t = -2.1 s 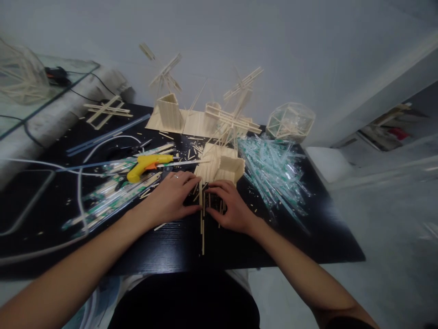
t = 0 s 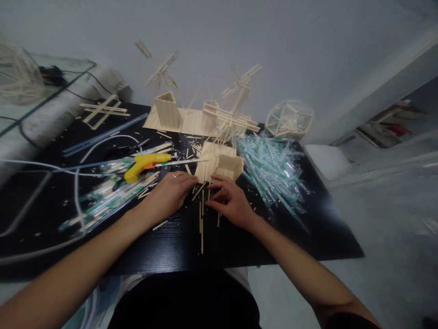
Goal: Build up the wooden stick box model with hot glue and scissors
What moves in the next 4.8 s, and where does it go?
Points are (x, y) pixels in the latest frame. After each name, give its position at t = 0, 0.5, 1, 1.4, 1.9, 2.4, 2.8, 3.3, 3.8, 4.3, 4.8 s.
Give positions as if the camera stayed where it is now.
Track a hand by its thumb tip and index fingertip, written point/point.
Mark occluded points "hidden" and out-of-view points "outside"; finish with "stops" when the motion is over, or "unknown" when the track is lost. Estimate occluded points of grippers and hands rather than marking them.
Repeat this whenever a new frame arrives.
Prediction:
yellow hot glue gun: (143, 164) (150, 159) (148, 153) (173, 150) (176, 169) (182, 176) (182, 176) (180, 175) (178, 172) (176, 169) (175, 166)
left hand: (191, 187)/(200, 183) (155, 154)/(147, 155) (152, 154)/(135, 167) (168, 157)/(165, 153) (180, 176)/(179, 185) (184, 179)/(174, 193) (185, 180)/(173, 194) (185, 179)/(171, 192) (183, 176)/(169, 188) (182, 173)/(168, 184) (181, 169)/(164, 181)
right hand: (206, 203)/(208, 190) (206, 206)/(208, 191) (206, 203)/(210, 186) (206, 202)/(213, 175) (209, 203)/(216, 175) (208, 206)/(216, 176) (208, 206)/(215, 177) (207, 208)/(214, 177) (207, 210)/(213, 179) (207, 212)/(212, 180) (207, 214)/(212, 180)

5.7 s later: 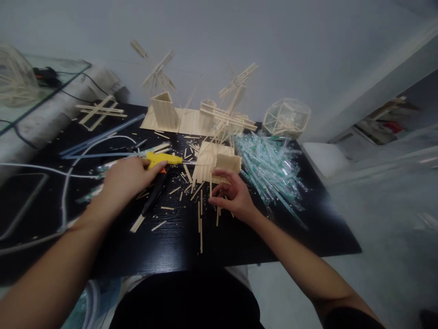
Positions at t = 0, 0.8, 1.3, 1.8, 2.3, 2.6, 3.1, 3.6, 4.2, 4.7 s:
short wooden stick: (211, 186) (210, 185) (210, 185) (211, 186) (205, 191) (204, 192) (204, 192) (203, 192) (204, 193) (201, 196)
left hand: (168, 165)/(150, 176) (190, 191)/(186, 192) (187, 192)/(187, 194) (195, 189)/(194, 192) (204, 195)/(201, 196) (204, 196)/(201, 196) (204, 197)/(201, 197) (205, 195)/(199, 195) (193, 177)/(187, 182) (199, 185)/(198, 185)
right hand: (208, 203)/(216, 174) (207, 203)/(214, 173) (206, 202)/(212, 173) (206, 202)/(213, 173) (205, 206)/(206, 181) (204, 208)/(205, 181) (203, 208)/(204, 181) (203, 209)/(204, 182) (204, 209)/(205, 181) (204, 212)/(202, 182)

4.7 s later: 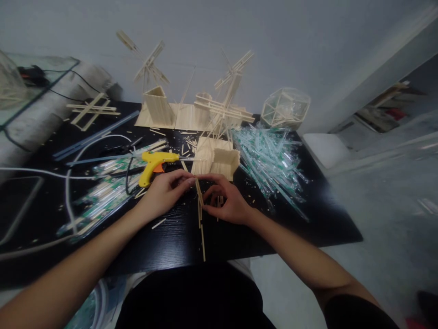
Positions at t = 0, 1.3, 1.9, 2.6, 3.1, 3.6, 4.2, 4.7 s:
short wooden stick: (200, 192) (197, 182) (201, 179) (198, 182) (196, 187) (193, 181) stops
short wooden stick: (198, 193) (195, 183) (200, 181) (197, 183) (195, 188) (191, 182) stops
left hand: (197, 181)/(196, 182) (189, 170)/(185, 177) (191, 176)/(191, 170) (195, 184)/(194, 175) (199, 191)/(197, 189) (196, 185)/(194, 182) stops
right hand: (203, 208)/(200, 178) (205, 190)/(204, 196) (212, 186)/(212, 195) (212, 188)/(213, 196) (209, 192)/(210, 199) (212, 185)/(211, 194) (215, 177)/(219, 186) (204, 197)/(203, 185)

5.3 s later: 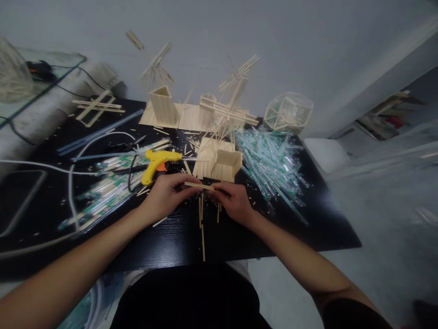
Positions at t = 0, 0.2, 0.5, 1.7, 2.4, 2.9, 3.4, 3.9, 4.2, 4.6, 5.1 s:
left hand: (202, 189)/(201, 186) (202, 189)/(201, 186) (203, 190)/(203, 188) (200, 187)/(199, 185) (199, 184)/(198, 183) (195, 178)/(191, 188) (195, 178)/(192, 187) (201, 190)/(202, 184) (200, 189)/(201, 186) (203, 197)/(209, 193) (203, 196)/(207, 191)
right hand: (209, 190)/(206, 193) (209, 191)/(206, 195) (204, 195)/(203, 190) (208, 190)/(206, 193) (212, 185)/(212, 194) (214, 182)/(214, 193) (215, 182)/(215, 194) (213, 185)/(213, 196) (212, 185)/(212, 197) (207, 191)/(209, 201) (207, 190)/(209, 201)

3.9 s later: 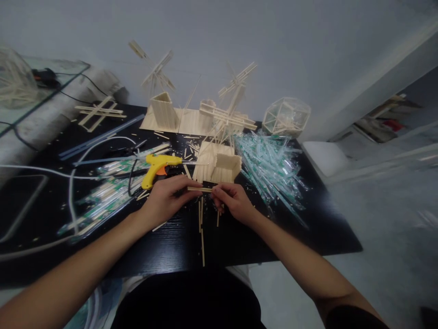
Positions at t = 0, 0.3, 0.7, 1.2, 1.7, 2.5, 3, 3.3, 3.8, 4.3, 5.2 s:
short wooden stick: (201, 189) (202, 191) (199, 197) (204, 196) hidden hidden (206, 193) (206, 190) (207, 192) (203, 180) (205, 187)
short wooden stick: (201, 190) (201, 192) (198, 198) hidden hidden hidden (205, 193) (206, 191) (206, 193) (202, 181) (204, 188)
left hand: (201, 193)/(202, 188) (200, 193)/(200, 189) (203, 201)/(208, 196) (203, 199)/(207, 195) (203, 200)/(208, 196) (204, 203)/(208, 201) (199, 195)/(201, 191) (198, 193)/(200, 190) (199, 195)/(202, 192) (194, 184)/(195, 182) (198, 190)/(199, 187)
right hand: (212, 188)/(213, 199) (212, 189)/(212, 200) (207, 195)/(209, 205) (206, 193)/(209, 205) (208, 193)/(210, 204) (207, 198)/(209, 209) (210, 191)/(212, 202) (220, 183)/(211, 198) (216, 186)/(212, 190) (215, 183)/(213, 191) (212, 189)/(212, 185)

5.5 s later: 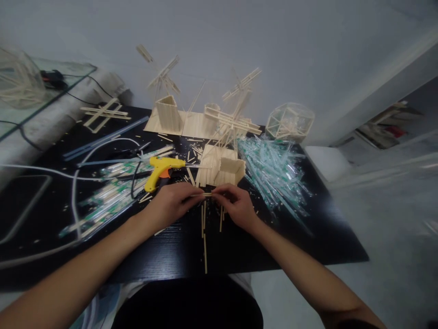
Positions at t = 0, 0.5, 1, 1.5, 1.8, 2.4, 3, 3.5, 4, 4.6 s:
left hand: (204, 198)/(205, 196) (201, 193)/(203, 191) (202, 195)/(203, 193) (201, 194)/(203, 190) (200, 194)/(202, 190) (193, 181)/(196, 180) (203, 198)/(205, 196) (203, 199)/(204, 197) (204, 199)/(204, 199) (188, 181)/(189, 179)
right hand: (213, 195)/(213, 194) (223, 182)/(223, 190) (213, 192)/(210, 198) (215, 191)/(214, 200) (216, 192)/(214, 201) (219, 187)/(219, 198) (213, 196)/(213, 206) (209, 200)/(208, 197) (209, 198)/(207, 201) (221, 193)/(214, 186)

